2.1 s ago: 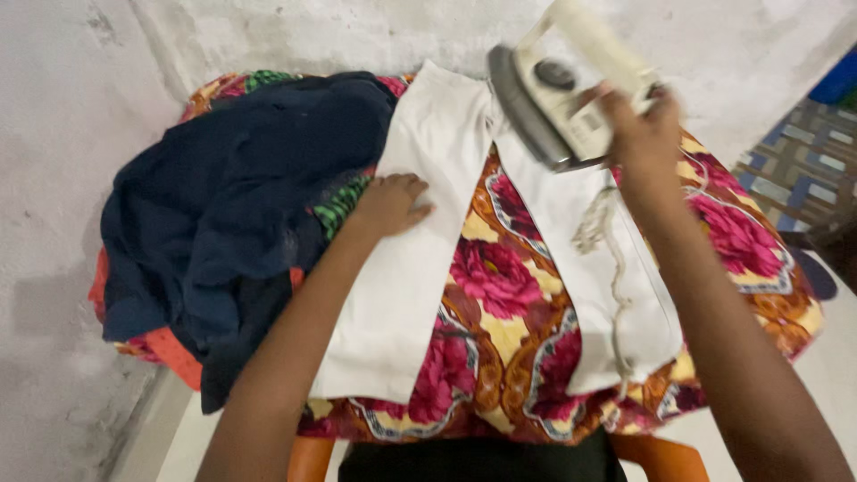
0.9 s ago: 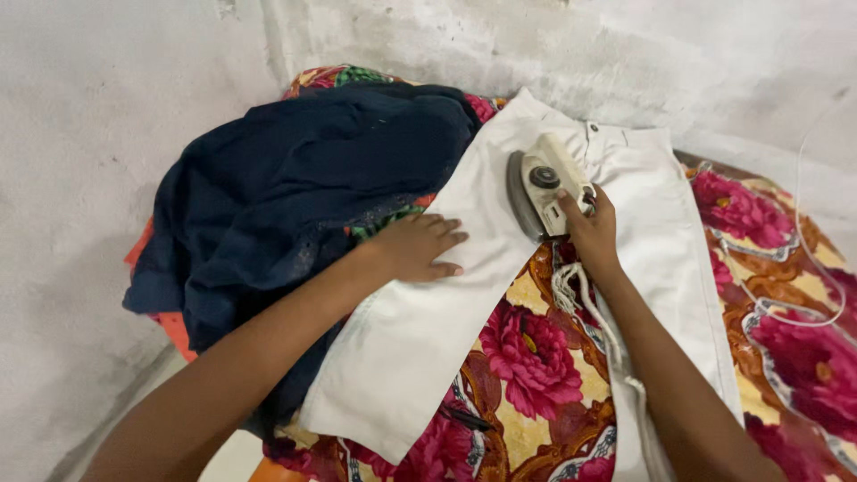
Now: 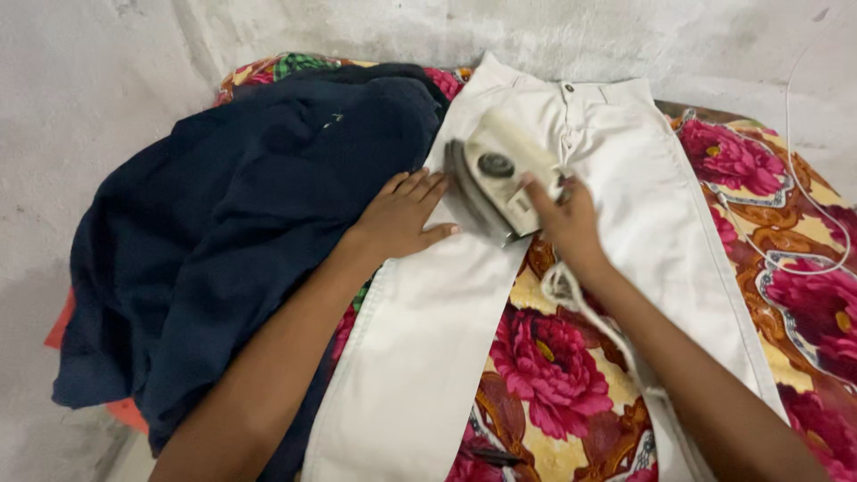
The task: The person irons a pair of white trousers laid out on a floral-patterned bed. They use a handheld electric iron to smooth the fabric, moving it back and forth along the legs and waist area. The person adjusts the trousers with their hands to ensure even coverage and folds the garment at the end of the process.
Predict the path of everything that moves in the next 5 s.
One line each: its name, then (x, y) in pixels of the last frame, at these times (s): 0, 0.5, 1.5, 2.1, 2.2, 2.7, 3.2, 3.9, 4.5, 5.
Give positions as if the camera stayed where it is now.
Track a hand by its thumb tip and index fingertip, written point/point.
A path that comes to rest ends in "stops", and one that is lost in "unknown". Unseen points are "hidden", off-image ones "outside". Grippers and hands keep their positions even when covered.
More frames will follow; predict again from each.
cream electric iron: (501, 174) (552, 156) (509, 180) (554, 172) (556, 167) (550, 72) (525, 92) (520, 109) (514, 113) (523, 110)
left hand: (454, 227)/(445, 179) (455, 229)/(445, 183) (456, 229)/(454, 184) (457, 233)/(457, 193) (458, 226)/(458, 187) (466, 229)/(464, 188) (468, 227)/(467, 187) (486, 148)/(480, 114) (479, 156)/(473, 127) (480, 154)/(470, 123)
right hand: (530, 177)/(533, 177) (561, 163)/(567, 156) (536, 182)/(540, 174) (575, 169)/(575, 169) (584, 162)/(581, 166) (572, 56)/(590, 62) (524, 106)/(540, 96) (515, 123)/(531, 109) (515, 131)/(535, 112) (521, 125)/(542, 114)

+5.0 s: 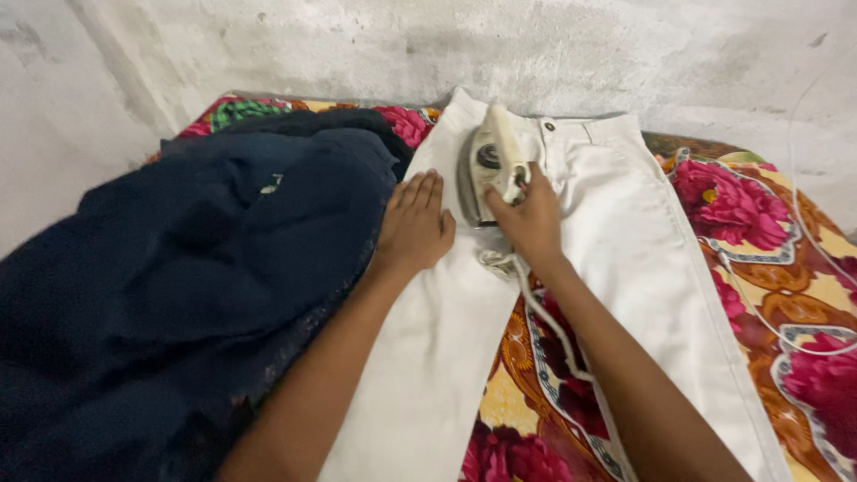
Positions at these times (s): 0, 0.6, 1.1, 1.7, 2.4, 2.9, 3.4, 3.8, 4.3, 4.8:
cream electric iron: (491, 167) (480, 166) (517, 216) (498, 204) (470, 270) (463, 316) (458, 310) (446, 440) (441, 362) outside
left hand: (446, 212)/(435, 175) (437, 205)/(432, 173) (428, 172)/(436, 167) (469, 168)/(472, 158) (473, 210)/(475, 169) (468, 207)/(469, 168) (426, 256)/(442, 225) (425, 259)/(438, 225) (356, 331)/(372, 305) (340, 323)/(360, 314)
right hand: (490, 185)/(514, 171) (486, 188)/(503, 162) (564, 242)/(546, 205) (481, 191)/(526, 178) (471, 254)/(494, 227) (465, 303)/(488, 274) (460, 298)/(485, 265) (462, 412)/(473, 368) (443, 347)/(466, 306) outside/(391, 475)

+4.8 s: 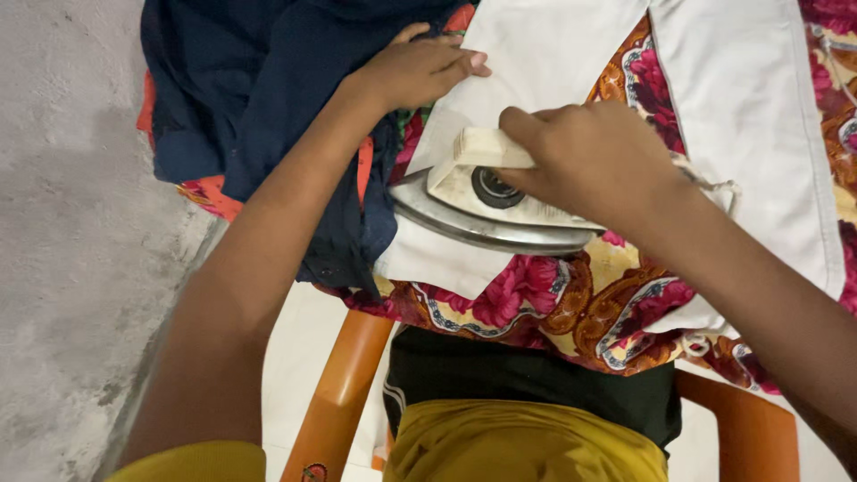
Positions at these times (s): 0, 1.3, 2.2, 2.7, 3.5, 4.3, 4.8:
cream electric iron: (495, 195) hidden outside outside outside outside (840, 209)
left hand: (472, 65)/(482, 75) (545, 140)/(564, 124) (692, 299)/(730, 258) (712, 290)/(744, 245) (717, 270)/(732, 224) (755, 320)/(768, 255) (760, 321)/(776, 271)
right hand: (504, 174)/(532, 135) outside outside outside outside outside (853, 265)/outside

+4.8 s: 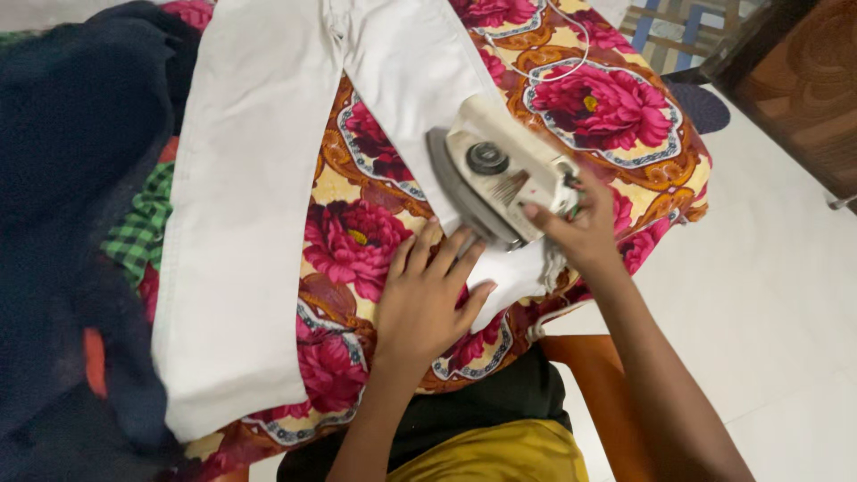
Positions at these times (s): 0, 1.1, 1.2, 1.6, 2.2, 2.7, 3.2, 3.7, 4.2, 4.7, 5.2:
cream electric iron: (498, 171) (515, 155) (515, 158) (518, 159) (506, 113) (469, 118) (508, 141) (522, 166) (560, 174) outside (438, 74)
left hand: (489, 285)/(480, 240) (470, 237)/(464, 221) (466, 206)/(462, 193) (441, 172)/(433, 140) (438, 171)/(417, 125) (420, 164)/(413, 131) (420, 159)/(414, 128) (421, 163)/(414, 131) (430, 170)/(413, 133) (426, 162)/(412, 122) (404, 137)/(394, 102)
right hand: (525, 208)/(540, 159) (525, 198)/(555, 133) (525, 198)/(556, 133) (523, 196)/(556, 135) (514, 145)/(547, 89) (474, 147)/(486, 88) (521, 177)/(533, 118) (535, 205)/(547, 146) (573, 211)/(591, 156) (529, 26)/outside (453, 97)/(458, 46)

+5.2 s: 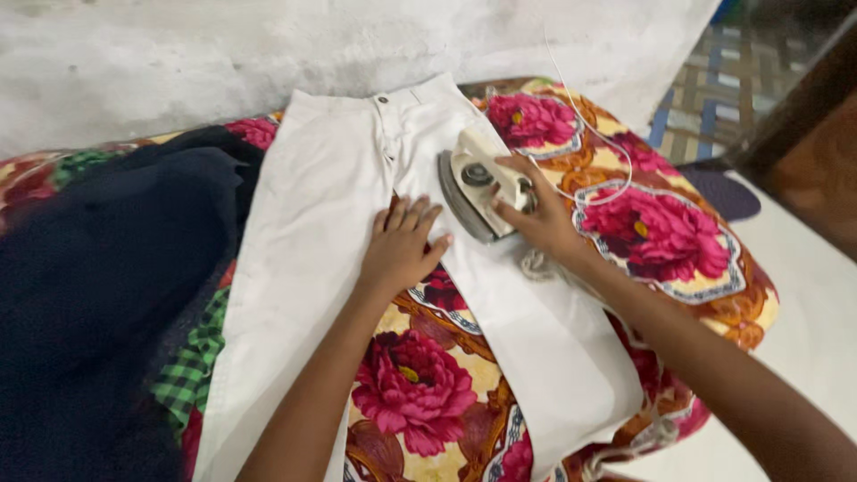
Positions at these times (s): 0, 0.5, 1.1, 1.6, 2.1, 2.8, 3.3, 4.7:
cream electric iron: (482, 186) (476, 187) (477, 197) (481, 203) (484, 199) (525, 178) (522, 206) (539, 308)
left hand: (446, 240)/(435, 207) (444, 231)/(427, 194) (446, 232)/(420, 192) (445, 232)/(418, 194) (446, 232)/(420, 193) (438, 232)/(420, 198) (429, 227)/(423, 200) (454, 209)/(463, 190)
right hand: (496, 207)/(501, 163) (491, 205)/(495, 164) (506, 212)/(504, 170) (508, 217)/(508, 177) (506, 212)/(507, 175) (545, 188)/(553, 152) (576, 208)/(546, 140) (514, 313)/(550, 268)

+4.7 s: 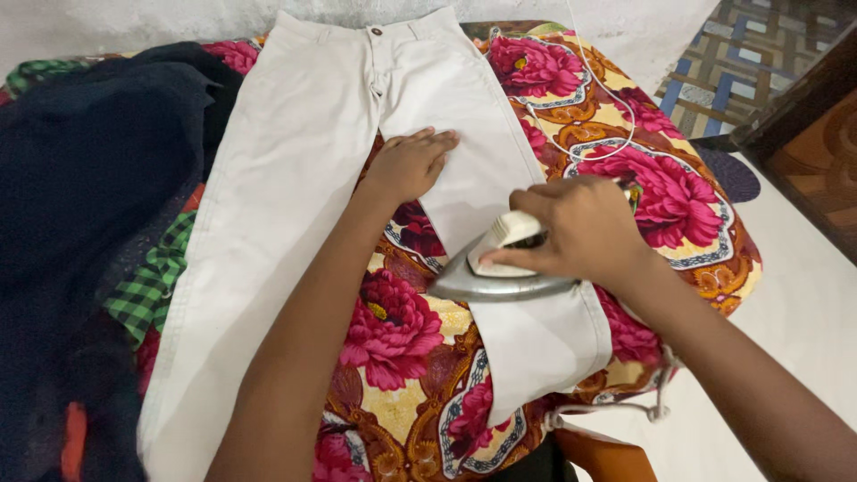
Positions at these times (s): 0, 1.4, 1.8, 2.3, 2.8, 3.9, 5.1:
cream electric iron: (512, 260) (527, 221) (532, 228) (532, 228) (532, 228) (560, 209) (439, 57)
left hand: (442, 159)/(453, 141) (465, 315)/(465, 262) (465, 317)/(466, 266) (464, 318)/(464, 268) (464, 317)/(464, 266) (461, 314)/(462, 262) (371, 101)/(374, 78)
right hand: (484, 262)/(528, 220) (521, 190)/(541, 160) (587, 278)/(609, 220) (610, 306)/(634, 262) (682, 324)/(691, 294) (606, 198)/(615, 182) (445, 70)/(455, 57)

